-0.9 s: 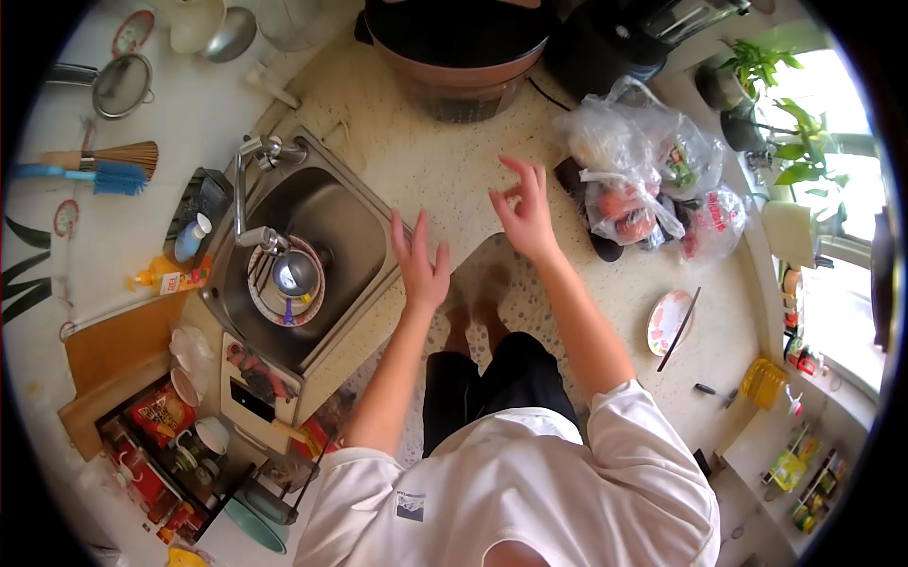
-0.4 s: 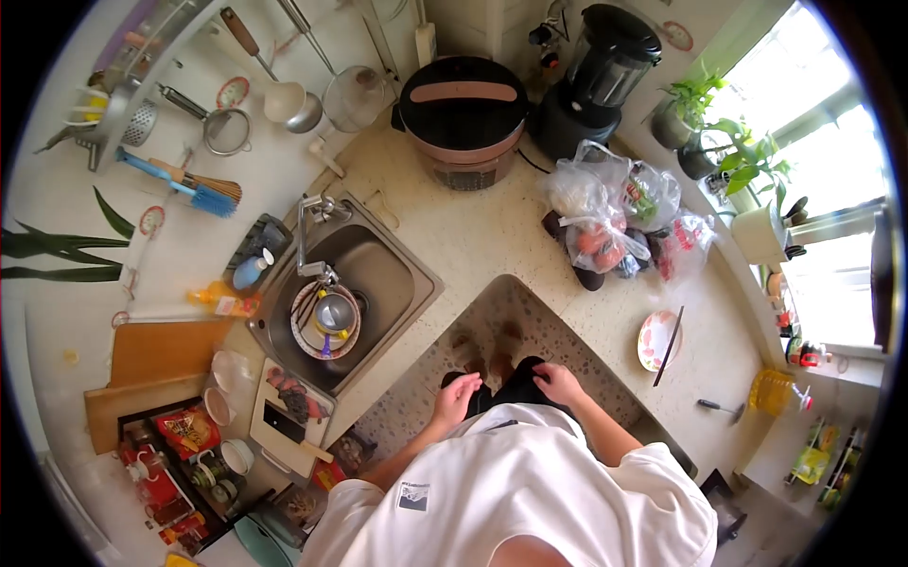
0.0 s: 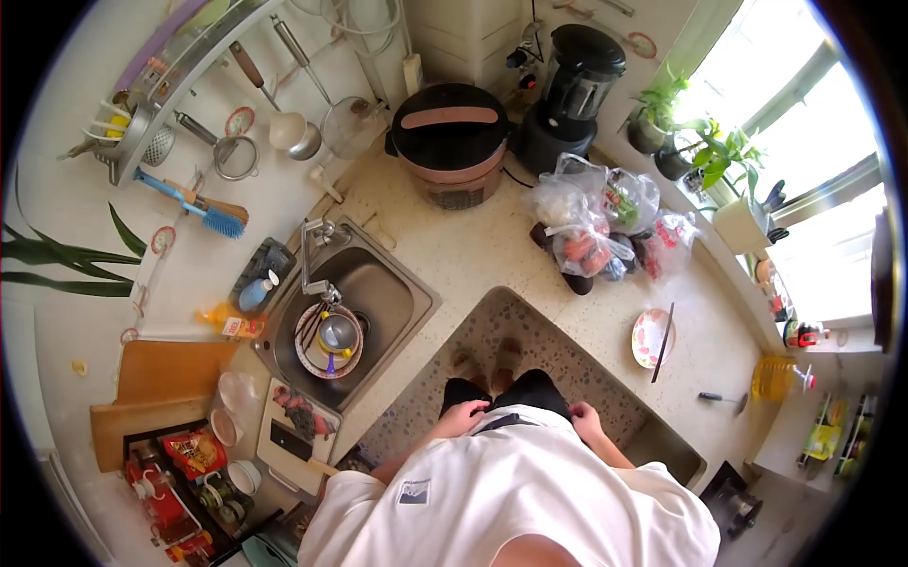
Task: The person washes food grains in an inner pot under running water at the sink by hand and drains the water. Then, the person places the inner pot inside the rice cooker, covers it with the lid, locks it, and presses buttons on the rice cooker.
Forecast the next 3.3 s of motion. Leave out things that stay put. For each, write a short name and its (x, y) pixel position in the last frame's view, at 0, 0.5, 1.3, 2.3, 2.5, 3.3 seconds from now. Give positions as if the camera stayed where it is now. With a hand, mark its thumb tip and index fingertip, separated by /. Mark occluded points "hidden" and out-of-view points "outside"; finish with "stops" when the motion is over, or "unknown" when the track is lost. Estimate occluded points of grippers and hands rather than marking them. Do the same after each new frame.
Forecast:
black smartphone: hidden hidden hidden (580, 455) (632, 442) (734, 474)
left hand: (485, 413)/(488, 403) (554, 386)/(551, 379) (530, 407)/(524, 409) (498, 388)/(502, 381) (518, 390)/(525, 377) (733, 467)/(740, 441)
right hand: (572, 414)/(569, 411) (549, 423)/(547, 416) (527, 423)/(531, 409) (579, 457)/(583, 443) (641, 446)/(642, 434) (719, 480)/(749, 453)

